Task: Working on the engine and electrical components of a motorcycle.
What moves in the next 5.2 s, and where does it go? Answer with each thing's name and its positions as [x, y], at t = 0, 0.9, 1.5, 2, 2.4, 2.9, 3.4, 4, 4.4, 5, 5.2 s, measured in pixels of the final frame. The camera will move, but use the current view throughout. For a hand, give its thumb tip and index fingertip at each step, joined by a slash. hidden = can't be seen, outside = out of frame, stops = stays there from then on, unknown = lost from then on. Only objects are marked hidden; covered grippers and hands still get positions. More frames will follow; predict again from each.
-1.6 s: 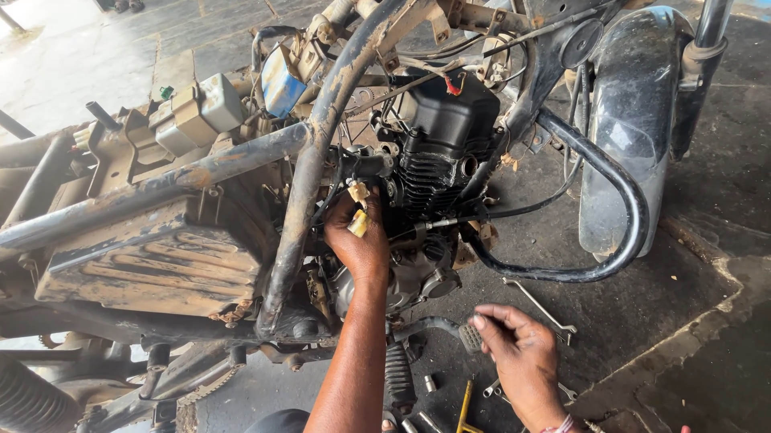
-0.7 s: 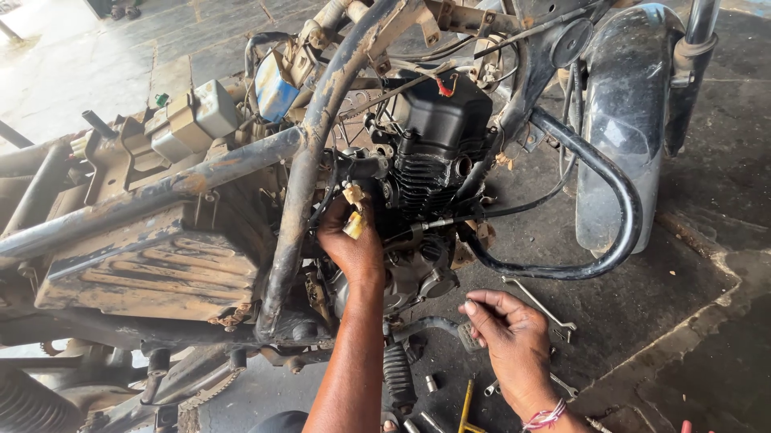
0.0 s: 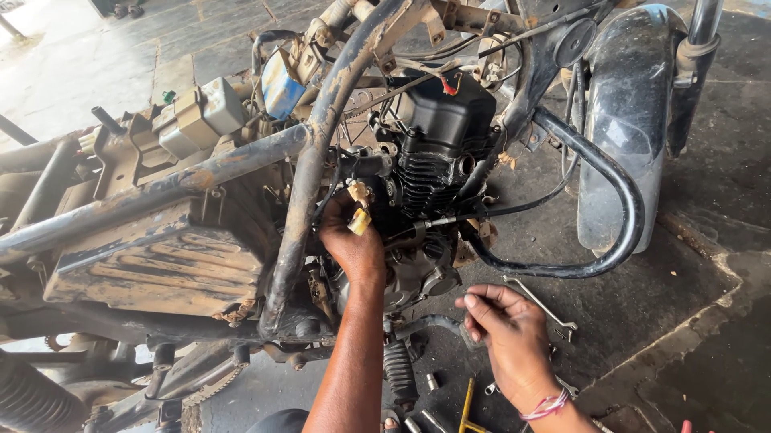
carburetor with intake manifold: [367, 176] [366, 173] [344, 191] [356, 185] [361, 184] [361, 183] [365, 184] [359, 183] [356, 183] [360, 182] [361, 179]
left hand: [362, 202]/[361, 193] [363, 223]/[362, 202] [361, 235]/[350, 219] [337, 214]/[336, 207] [347, 217]/[347, 211] [343, 225]/[337, 198] [365, 223]/[353, 203] [361, 225]/[353, 200] [354, 231]/[355, 199] stops
right hand: [470, 299]/[468, 293] [452, 277]/[449, 274] [420, 245]/[420, 244] [425, 255]/[423, 255] [436, 264]/[433, 266] [450, 278]/[447, 280] [442, 281]/[438, 282] [388, 194]/[387, 185] [370, 195]/[365, 189] [426, 265]/[424, 258] [418, 309]/[410, 300]

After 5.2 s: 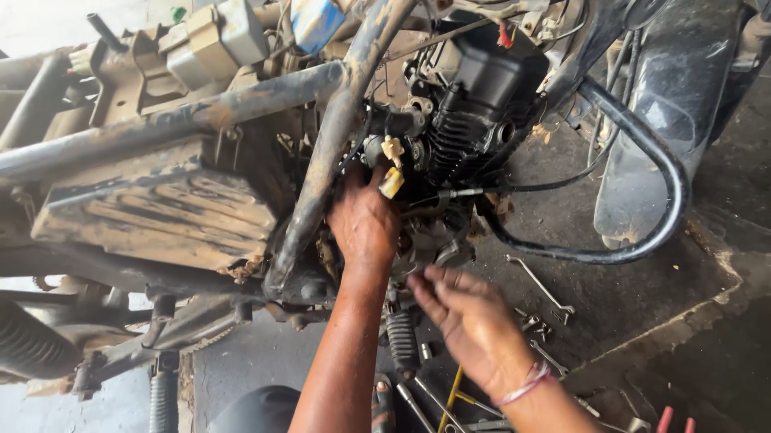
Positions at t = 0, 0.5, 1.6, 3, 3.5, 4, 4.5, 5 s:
silver combination wrench: hidden hidden hidden hidden [511, 401] [511, 401] [511, 401] [517, 417]
left hand: [376, 199]/[382, 164] [378, 194]/[383, 162] [373, 197]/[382, 162] [376, 190]/[379, 178] [380, 221]/[374, 218] [390, 252]/[381, 248] [403, 268]/[390, 262] unknown
right hand: [440, 285]/[431, 275] [399, 152]/[396, 147] [392, 154]/[393, 149] [408, 161]/[416, 153] unknown

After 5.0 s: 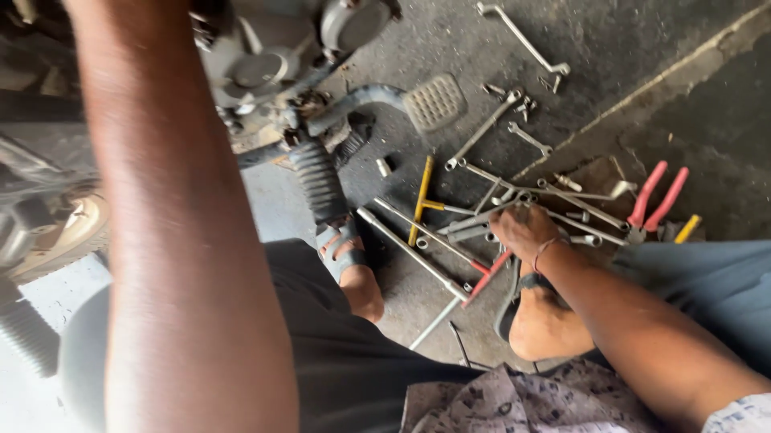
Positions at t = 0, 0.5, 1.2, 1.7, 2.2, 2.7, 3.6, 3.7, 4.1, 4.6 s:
silver combination wrench: [477, 220] [484, 230] [494, 194] [510, 133] outside outside outside outside outside outside
right hand: [505, 221]/[498, 212] [511, 235]/[514, 225] [521, 187]/[518, 187] [570, 71]/[543, 50] outside outside outside outside outside outside

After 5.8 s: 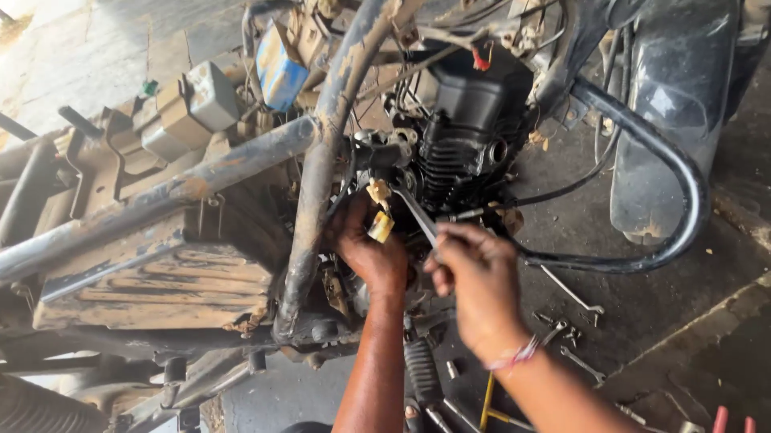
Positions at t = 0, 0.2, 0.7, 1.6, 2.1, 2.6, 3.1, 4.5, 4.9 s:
silver combination wrench: [423, 221] [427, 217] [379, 245] [378, 249] [428, 202] [402, 216] [426, 197] [423, 198] [416, 206]
right hand: [439, 240]/[434, 230] [443, 228]/[435, 218] [379, 243]/[387, 235] [377, 247]/[379, 242] [451, 206]/[446, 203] [410, 232]/[409, 227] [446, 196]/[451, 194] [440, 196]/[446, 204] [436, 209]/[436, 219]

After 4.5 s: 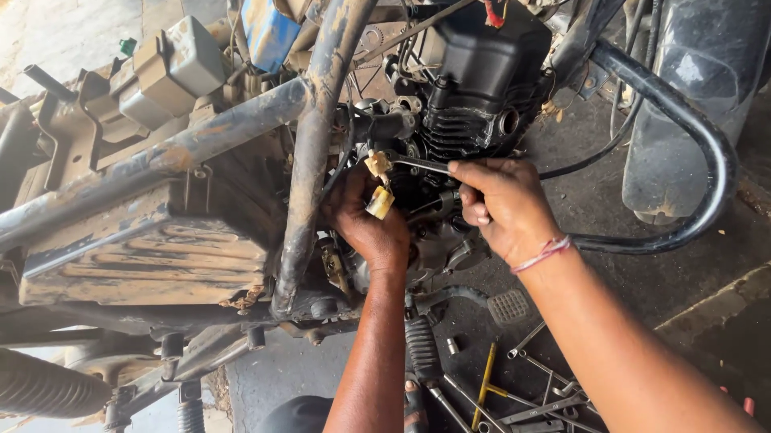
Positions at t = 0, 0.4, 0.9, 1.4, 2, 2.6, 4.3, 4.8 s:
silver combination wrench: [436, 168] [428, 178] [417, 198] [573, 330] [512, 369] [509, 358] hidden hidden
carburetor with intake manifold: [382, 144] [381, 145] [380, 147] [379, 150] [369, 147] [364, 149] [371, 130] [376, 135]
left hand: [378, 186]/[373, 166] [376, 185]/[371, 164] [383, 188]/[374, 166] [357, 189]/[351, 167] [359, 162]/[361, 152] [365, 159]/[369, 152] [367, 129]/[371, 119] [358, 132]/[366, 123]
right hand: [455, 167]/[462, 177] [450, 181]/[451, 193] [426, 209]/[421, 226] [603, 351]/[595, 363] [536, 386]/[533, 390] [534, 369]/[535, 382] unknown

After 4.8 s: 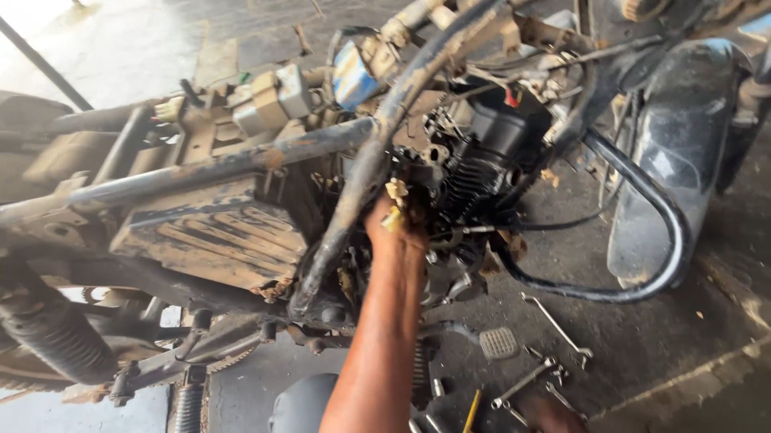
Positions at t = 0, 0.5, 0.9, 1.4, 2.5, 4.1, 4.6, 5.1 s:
carburetor with intake manifold: [407, 180] [419, 184] [419, 188] [422, 190] hidden hidden hidden hidden
left hand: [394, 176]/[400, 170] [392, 177]/[406, 169] [396, 182]/[405, 178] [393, 185]/[408, 179] [397, 151]/[406, 162] unknown
right hand: [515, 413]/[508, 369] [434, 233]/[458, 164] [433, 229]/[435, 175] [445, 234]/[461, 177] [484, 267]/[491, 238] [586, 371]/[591, 361] [566, 364]/[568, 363] [535, 368]/[537, 369]

